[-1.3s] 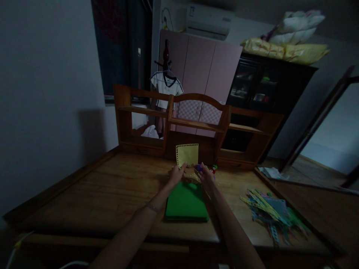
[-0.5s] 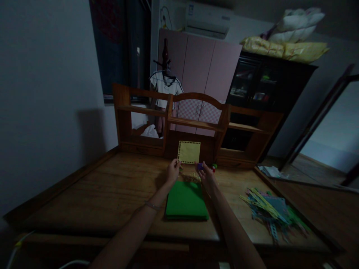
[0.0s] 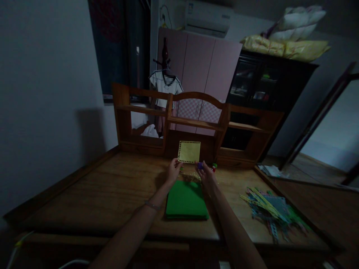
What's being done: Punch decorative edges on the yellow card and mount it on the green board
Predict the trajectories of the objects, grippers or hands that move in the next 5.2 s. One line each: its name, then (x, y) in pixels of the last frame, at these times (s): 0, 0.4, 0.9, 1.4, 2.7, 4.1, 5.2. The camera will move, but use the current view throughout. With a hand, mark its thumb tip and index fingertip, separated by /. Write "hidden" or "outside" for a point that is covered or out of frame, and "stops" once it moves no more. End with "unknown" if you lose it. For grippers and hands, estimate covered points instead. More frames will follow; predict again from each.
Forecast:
yellow card with punched edges: (189, 152) (190, 152) (190, 152) (190, 152) (190, 153) (180, 155) (167, 150)
purple craft punch: (200, 166) (200, 166) (200, 166) (200, 166) (200, 166) (217, 175) (217, 175)
left hand: (183, 163)/(181, 161) (182, 162)/(181, 163) (181, 162)/(181, 162) (181, 162)/(181, 162) (186, 161)/(186, 163) (184, 161)/(185, 166) (173, 156)/(178, 163)
right hand: (204, 163)/(202, 163) (204, 163)/(202, 164) (204, 163)/(202, 164) (204, 163)/(202, 164) (204, 163)/(201, 163) (195, 171)/(193, 171) (210, 174)/(211, 169)

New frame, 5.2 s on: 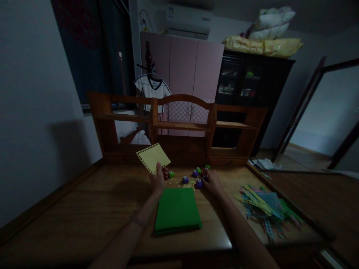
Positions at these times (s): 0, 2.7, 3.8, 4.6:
yellow card with punched edges: (154, 158) (175, 163) (181, 163) (183, 163)
red craft punch: (205, 175) (190, 176) stops
left hand: (161, 164)/(167, 171) (181, 169)/(180, 168) (186, 172)/(184, 169) (185, 171)/(184, 169)
right hand: (203, 178)/(203, 172) (192, 172)/(191, 174) stops

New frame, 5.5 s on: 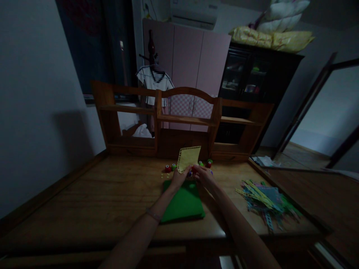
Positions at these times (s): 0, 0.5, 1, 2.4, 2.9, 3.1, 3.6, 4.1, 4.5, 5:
yellow card with punched edges: (189, 158) (189, 158) (186, 159) (179, 158) (174, 158) (175, 159) (181, 159) (182, 159) (182, 164) (182, 163)
left hand: (192, 166)/(190, 163) (192, 166)/(191, 163) (193, 166)/(192, 163) (185, 161)/(185, 160) (184, 162)/(183, 163) (185, 162)/(184, 162) (191, 167)/(189, 165) (192, 170)/(192, 165) stops

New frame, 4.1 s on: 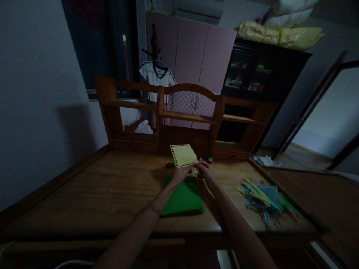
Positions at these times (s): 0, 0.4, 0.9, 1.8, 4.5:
left hand: (193, 166)/(193, 162) (193, 167)/(193, 162) (194, 167)/(193, 162) (193, 168)/(193, 165) (187, 160)/(186, 158)
right hand: (197, 164)/(197, 165) (198, 165)/(199, 168) (197, 164)/(199, 168) (196, 163)/(198, 169) (203, 157)/(198, 167)

